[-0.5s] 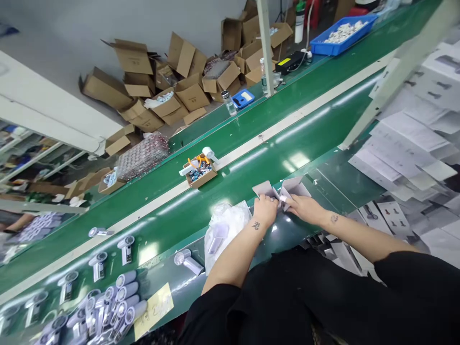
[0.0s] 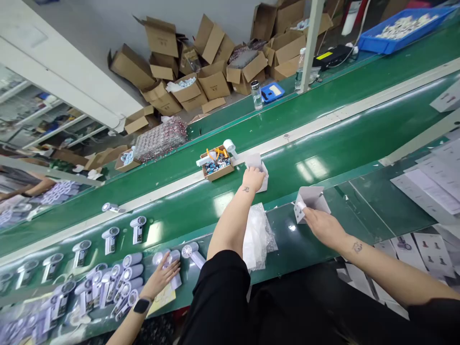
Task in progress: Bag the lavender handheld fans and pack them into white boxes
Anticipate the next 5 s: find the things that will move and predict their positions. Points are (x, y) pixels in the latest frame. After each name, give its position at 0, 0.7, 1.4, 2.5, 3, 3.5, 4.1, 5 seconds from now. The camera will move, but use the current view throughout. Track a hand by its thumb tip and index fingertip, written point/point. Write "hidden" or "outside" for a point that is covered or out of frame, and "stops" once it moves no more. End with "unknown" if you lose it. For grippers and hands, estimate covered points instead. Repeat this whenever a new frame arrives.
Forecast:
white product box: (257, 173) (294, 162) stops
white product box: (311, 203) (306, 213) (311, 211) stops
lavender handheld fan: (194, 255) (191, 259) (298, 269) (270, 240) (278, 274) (278, 289) (300, 305) (321, 273)
translucent bubble bag: hidden hidden (239, 237) (238, 235) (236, 252) (249, 264) (281, 271) (324, 289)
left hand: (263, 178)/(265, 178) (200, 256)/(199, 250) (241, 238)/(245, 237) (261, 264)/(248, 240) (232, 246)/(233, 252) (246, 267)/(248, 272) (283, 319)/(289, 312) (308, 283)/(298, 256)
right hand: (310, 218)/(299, 208) (287, 247)/(292, 232) (288, 268)/(289, 263) (266, 236)/(258, 235) (268, 286)/(265, 266) (267, 301)/(267, 285) (296, 308)/(298, 290) (343, 300)/(343, 296)

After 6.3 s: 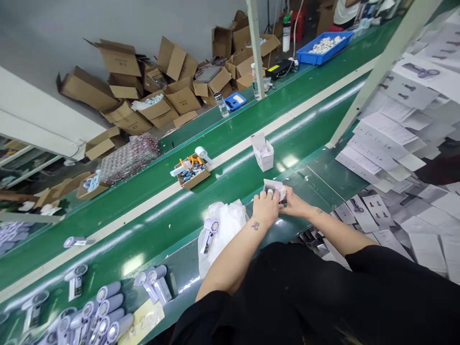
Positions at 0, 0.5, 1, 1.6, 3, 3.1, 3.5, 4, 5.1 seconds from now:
white product box: (275, 194) (245, 173) (246, 164) stops
lavender handheld fan: (160, 284) (160, 284) (160, 284) (244, 227) (253, 250) (250, 251) (264, 259) (306, 265) (269, 210)
translucent bubble bag: hidden hidden hidden (227, 242) (229, 232) (226, 231) (234, 230) (296, 247) (267, 206)
left hand: (283, 206)/(278, 191) (222, 237)/(225, 235) (171, 289)/(167, 296) (233, 264)/(231, 254) (237, 237)/(240, 238) (234, 239)/(237, 241) (236, 253)/(240, 253) (298, 251)/(297, 254) (259, 197)/(254, 195)
right hand: (277, 210)/(278, 190) (245, 184)/(240, 168) (236, 185)/(234, 178) (239, 226)/(237, 226) (254, 250)/(247, 240) (247, 253)/(243, 243) (256, 254)/(258, 245) (303, 253)/(307, 256) (439, 97)/(442, 100)

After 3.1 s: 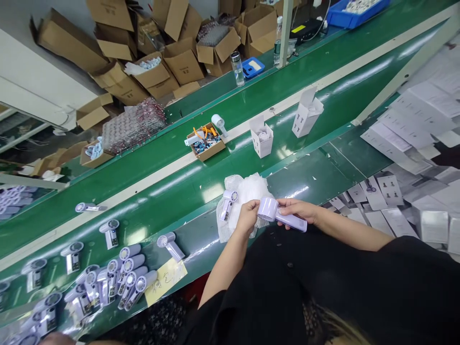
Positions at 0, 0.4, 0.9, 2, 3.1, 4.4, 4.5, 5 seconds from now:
white product box: hidden hidden hidden outside (303, 176) (261, 136) stops
lavender handheld fan: (281, 214) (298, 220) (339, 227) (304, 175) (289, 180) hidden hidden hidden
translucent bubble bag: (254, 196) (268, 192) (329, 210) (301, 171) (287, 178) hidden hidden hidden
left hand: (263, 203)/(264, 206) (271, 213)/(275, 213) (333, 213)/(332, 216) (295, 161)/(285, 161) (268, 168)/(266, 171) (237, 201)/(237, 198) (213, 219)/(215, 220) (212, 221)/(214, 231)
right hand: (282, 213)/(273, 206) (293, 214)/(291, 207) (335, 216)/(338, 219) outside (302, 192)/(295, 174) unknown

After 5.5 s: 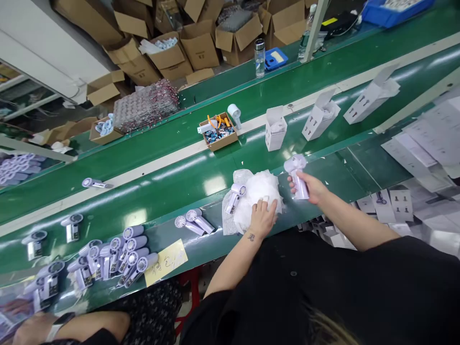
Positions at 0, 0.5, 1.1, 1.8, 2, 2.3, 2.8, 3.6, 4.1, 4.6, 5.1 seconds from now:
white product box: hidden hidden hidden hidden hidden hidden hidden (458, 140) (325, 173) (320, 177) (323, 172)
lavender handheld fan: (298, 176) (322, 200) (297, 218) (325, 229) (342, 224) (377, 229) (435, 150) (350, 157) (344, 150) (361, 169) (348, 171)
translucent bubble bag: hidden (251, 187) (262, 194) (293, 192) (321, 187) (350, 211) (386, 164) (328, 162) (322, 154) (337, 166) (332, 174)
left hand: (275, 212)/(272, 201) (240, 178)/(236, 173) (266, 201)/(268, 202) (299, 219)/(303, 221) (318, 211)/(319, 215) (347, 210)/(333, 212) (370, 173)/(359, 158) (323, 150)/(317, 155) (308, 139)/(304, 150) (343, 160)/(327, 163) (343, 193)/(338, 183)
right hand: (292, 174)/(291, 176) (313, 199)/(315, 191) (296, 220)/(284, 201) (310, 219)/(309, 203) (327, 212)/(330, 212) (359, 223)/(362, 229) (415, 160)/(395, 166) (453, 142)/(454, 151) (327, 183)/(334, 166) (322, 189)/(337, 177) (327, 182)/(333, 168)

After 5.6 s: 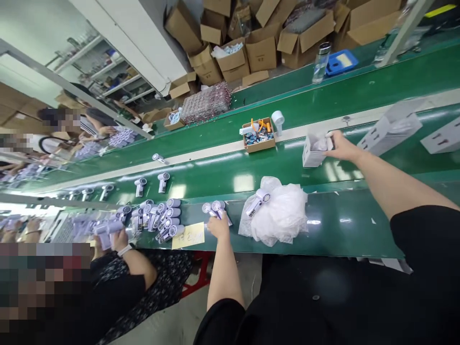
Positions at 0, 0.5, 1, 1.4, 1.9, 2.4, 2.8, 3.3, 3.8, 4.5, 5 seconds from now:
white product box: (317, 149) (335, 142) stops
lavender handheld fan: (219, 210) (254, 201) (347, 218) (337, 227) (316, 219) (313, 224) (324, 229) (333, 247) (350, 237) (358, 214) (346, 213)
translucent bubble bag: hidden hidden (288, 202) (300, 206) (297, 205) (303, 210) (312, 206) (325, 220) (353, 234) (356, 209) (344, 207)
left hand: (225, 212)/(220, 217) (265, 215)/(265, 222) (297, 203)/(297, 205) (295, 207)/(295, 205) (297, 204)/(297, 207) (296, 202)/(290, 203) (301, 213)/(301, 212) (310, 233)/(315, 231) (343, 227)/(337, 225) (365, 206)/(352, 198) (349, 199)/(336, 192)
right hand: (322, 154)/(327, 138) (286, 204)/(286, 205) (352, 211)/(341, 213) (340, 226)/(324, 218) (320, 221)/(311, 212) (314, 234)/(319, 222) (318, 230)/(324, 215) (325, 234)/(328, 226) (373, 248)/(379, 259) outside unknown

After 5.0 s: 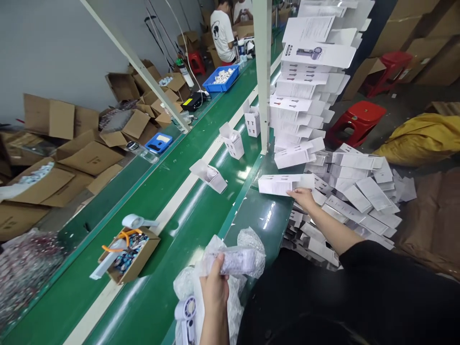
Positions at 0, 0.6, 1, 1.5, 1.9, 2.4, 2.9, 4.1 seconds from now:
white product box: (276, 183) (254, 219) (256, 217) (200, 207) (204, 194) stops
lavender handheld fan: (234, 262) (241, 225) hidden hidden hidden hidden hidden hidden
lavender handheld fan: hidden outside outside outside outside (228, 249) (275, 227) (251, 286)
translucent bubble bag: (229, 261) (239, 226) hidden hidden hidden hidden hidden hidden
translucent bubble bag: (252, 247) (252, 247) (252, 247) (252, 247) (252, 247) (260, 259) hidden (256, 259)
left hand: (222, 254)/(217, 253) (244, 231)/(236, 225) (264, 235)/(252, 219) unknown

